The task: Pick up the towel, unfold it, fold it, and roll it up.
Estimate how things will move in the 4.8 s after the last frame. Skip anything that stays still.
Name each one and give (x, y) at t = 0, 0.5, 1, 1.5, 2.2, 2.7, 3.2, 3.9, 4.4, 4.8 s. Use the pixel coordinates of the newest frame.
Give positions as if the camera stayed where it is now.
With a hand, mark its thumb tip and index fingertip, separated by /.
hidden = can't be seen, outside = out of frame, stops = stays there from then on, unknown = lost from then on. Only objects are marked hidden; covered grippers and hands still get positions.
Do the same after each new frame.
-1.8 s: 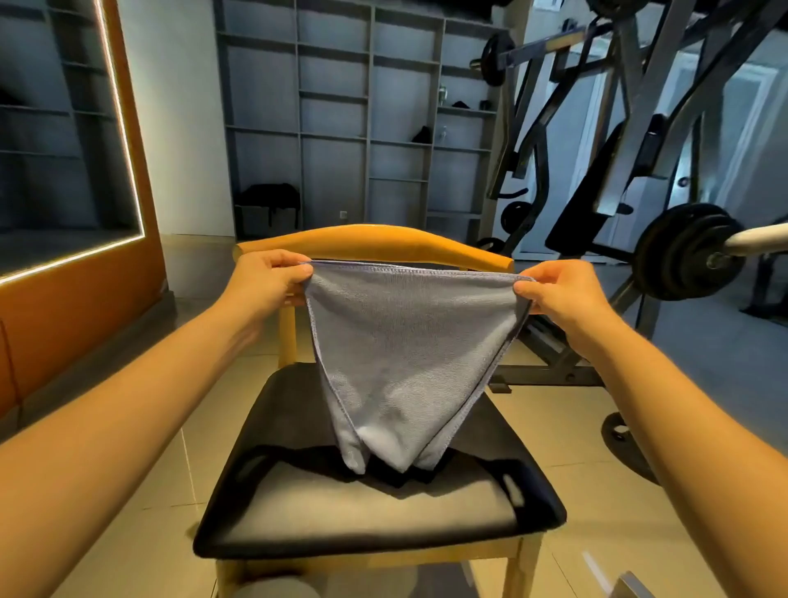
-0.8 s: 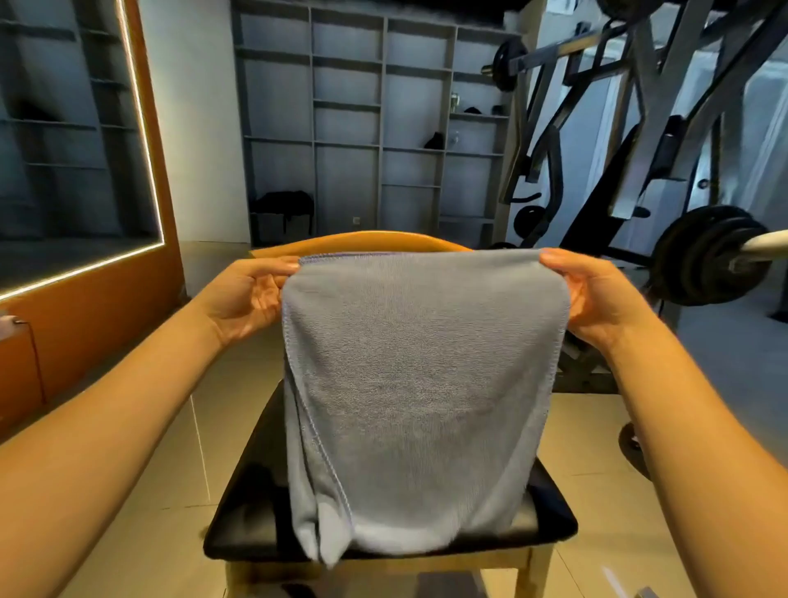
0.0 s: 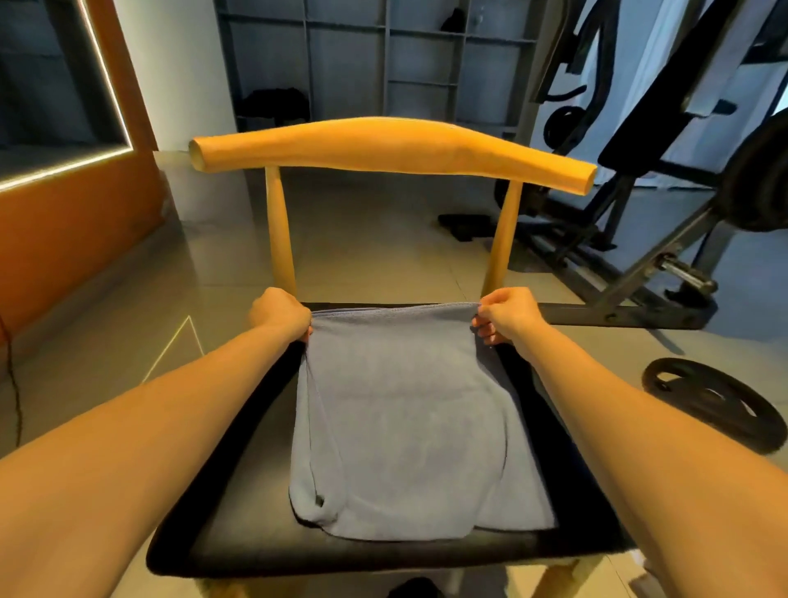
blue-grey towel: (409, 422) (430, 432) (412, 417) (422, 428) (425, 429) (425, 427) (425, 432) (422, 434) (415, 436) (410, 447)
left hand: (298, 317)/(303, 321) (443, 412)/(437, 417) (443, 485)/(428, 441) (437, 488)/(421, 443) (341, 512)/(322, 507) (322, 494)/(310, 509) (313, 515)/(286, 526) (325, 562)/(325, 522) (282, 542)/(292, 518) (248, 489)/(262, 497)
right hand: (484, 313)/(480, 313) (524, 384)/(526, 396) (534, 497)/(532, 509) (572, 505)/(582, 516) (442, 507)/(431, 494) (442, 503)/(429, 488) (441, 501)/(429, 490) (455, 544)/(448, 497) (562, 538)/(549, 504) (598, 502)/(580, 501)

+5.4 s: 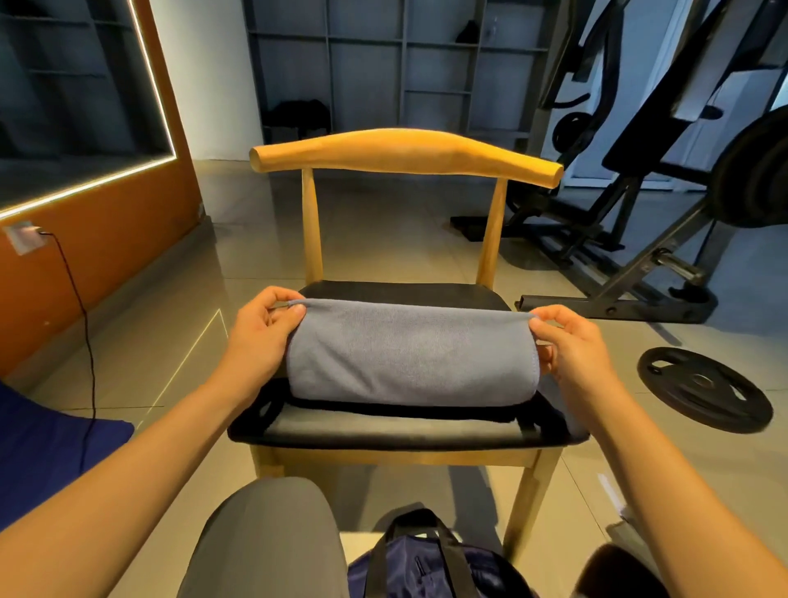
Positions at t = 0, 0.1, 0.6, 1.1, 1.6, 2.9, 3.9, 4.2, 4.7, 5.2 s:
left hand: (300, 303)/(306, 305) (309, 292)/(313, 293) (320, 325)/(320, 333) (350, 349)/(319, 348) (345, 271)/(342, 260) (376, 387)/(372, 400) (367, 409)/(368, 400) (365, 391)/(363, 388) (355, 383)/(346, 404) (369, 400)/(366, 381)
right hand: (532, 321)/(520, 325) (515, 310)/(505, 312) (489, 331)/(495, 337) (464, 333)/(481, 327) (473, 349)/(473, 357) (443, 404)/(445, 395) (457, 404)/(459, 402) (453, 394)/(455, 393) (450, 384)/(466, 401) (447, 402)/(459, 397)

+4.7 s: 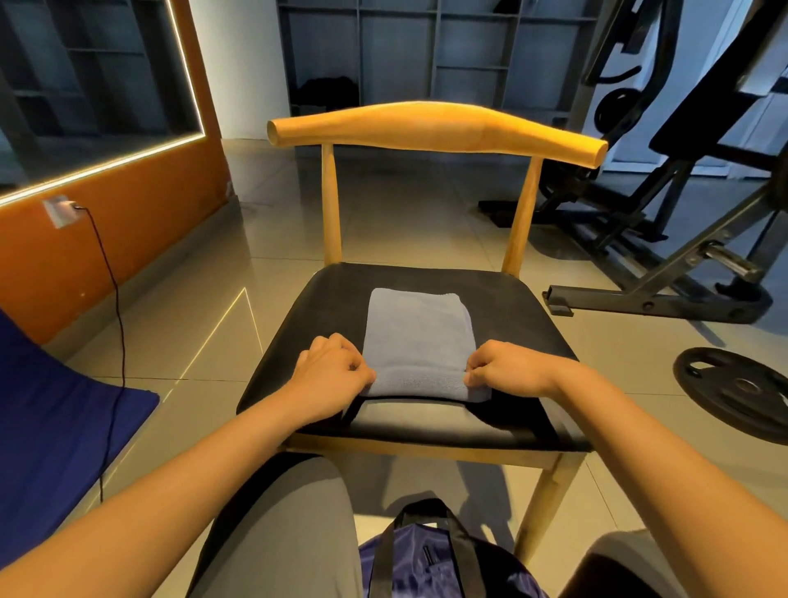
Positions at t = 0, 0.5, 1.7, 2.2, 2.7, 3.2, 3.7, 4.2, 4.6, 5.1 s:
blue-grey towel: (421, 345) (420, 343) (419, 353) (423, 358) (425, 353) (425, 345) (429, 345) (430, 337) (433, 330) (426, 327)
left hand: (367, 370)/(357, 391) (381, 390)/(378, 369) (378, 392)/(376, 366) (370, 356)/(360, 377) (397, 381)/(394, 361) (404, 345)/(399, 341) (417, 330)/(411, 346) (418, 314)/(420, 329) (422, 315)/(423, 321) (419, 318)/(423, 318)
right hand: (467, 378)/(483, 396) (463, 396)/(477, 391) (462, 402)/(467, 386) (465, 377)/(488, 393) (467, 363)/(470, 371) (446, 360)/(449, 359) (447, 341)/(440, 342) (450, 337)/(442, 330) (453, 322)/(444, 313) (438, 342)/(439, 315)

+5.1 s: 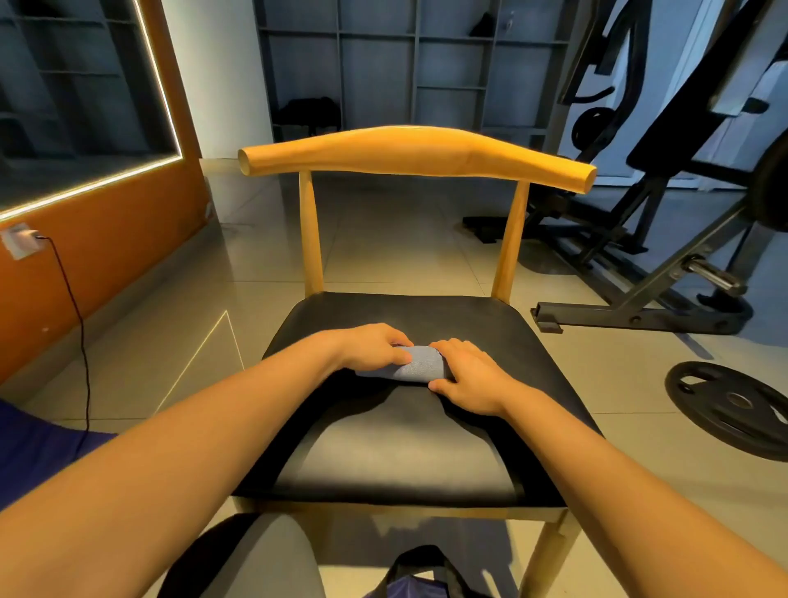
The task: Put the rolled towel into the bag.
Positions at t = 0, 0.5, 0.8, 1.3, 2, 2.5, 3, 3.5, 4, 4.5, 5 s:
blue-grey towel: (415, 365) (417, 393) (454, 412) (486, 557) outside outside outside outside outside outside outside
navy duffel bag: (424, 582) (424, 582) (424, 582) (424, 582) (424, 582) outside outside outside outside outside outside
left hand: (407, 355)/(412, 354) (416, 379)/(413, 386) (423, 376)/(409, 423) (479, 502)/(467, 505) outside outside outside outside outside outside outside
right hand: (428, 382)/(429, 350) (459, 399)/(447, 375) (524, 451)/(510, 402) outside outside outside outside outside outside outside outside

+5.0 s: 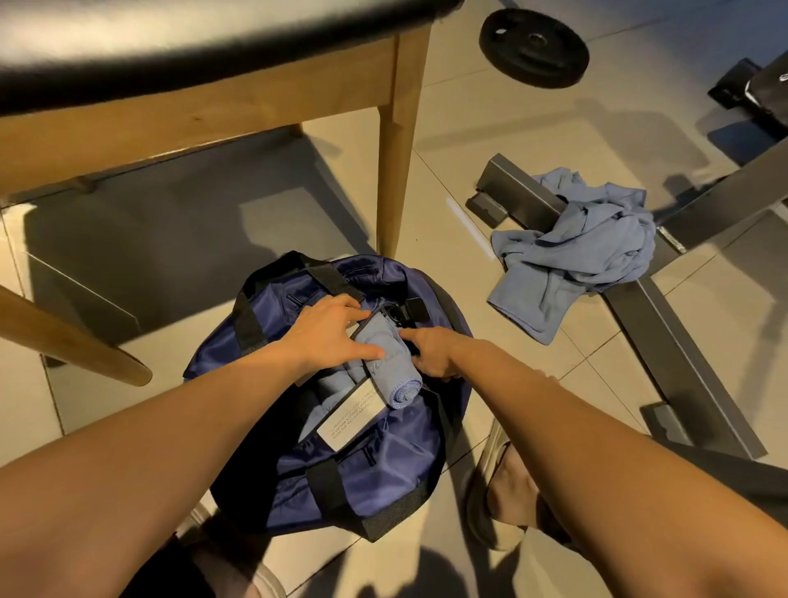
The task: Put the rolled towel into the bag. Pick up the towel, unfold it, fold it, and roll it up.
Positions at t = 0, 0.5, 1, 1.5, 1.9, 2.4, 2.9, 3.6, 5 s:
navy duffel bag: (335, 397) (351, 400) (359, 407) (347, 415) (343, 415) (354, 402) (305, 322) stops
blue-grey towel: hidden hidden hidden hidden hidden hidden (578, 249) (601, 209) outside
left hand: (385, 351)/(366, 312) (396, 372)/(372, 311) (401, 380)/(373, 316) (410, 384)/(380, 324) (355, 334)/(347, 341) (354, 324)/(345, 332) (527, 257)/(525, 252) (590, 169)/(583, 185) outside
right hand: (407, 358)/(395, 327) (422, 357)/(428, 362) (444, 393)/(458, 395) (463, 395)/(455, 404) (414, 371)/(415, 379) (442, 341)/(442, 355) (578, 255)/(580, 242) (645, 190)/(661, 194) outside

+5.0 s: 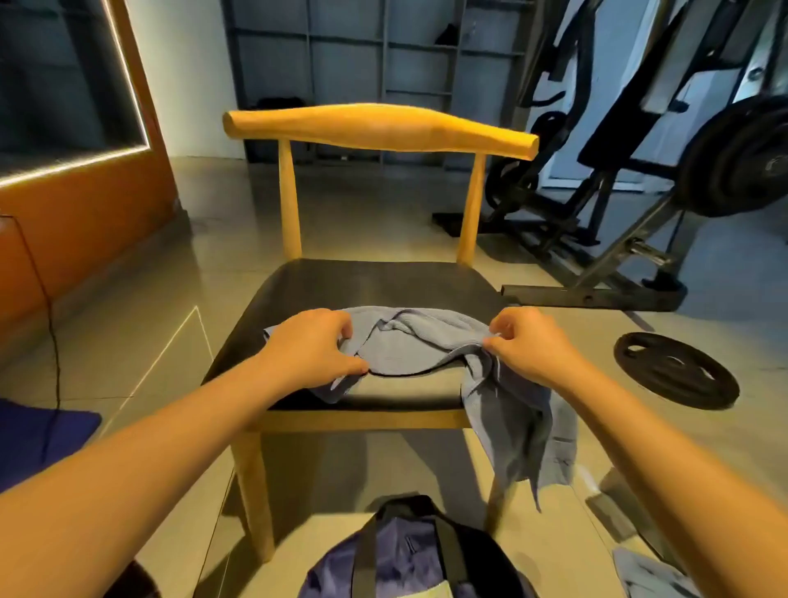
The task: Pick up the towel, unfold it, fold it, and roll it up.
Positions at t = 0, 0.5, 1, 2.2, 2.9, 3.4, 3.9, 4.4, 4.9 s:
blue-grey towel: (449, 351) (445, 349) (424, 366) (420, 316) (391, 284) (382, 283) (377, 273) (374, 278) (398, 285)
left hand: (372, 362)/(349, 344) (341, 279)/(350, 289) (411, 305)/(418, 310) (253, 133)/(256, 123) (383, 115)/(392, 110) (383, 119)/(383, 116) (368, 113)/(378, 105) (378, 98)/(378, 77) (343, 282)/(346, 276)
right hand: (484, 338)/(490, 340) (500, 310)/(503, 316) (442, 305)/(453, 323) (569, 160)/(562, 155) (417, 130)/(401, 133) (384, 130)/(386, 156) (355, 116)/(388, 143) (365, 109)/(392, 135) (423, 104)/(421, 119)

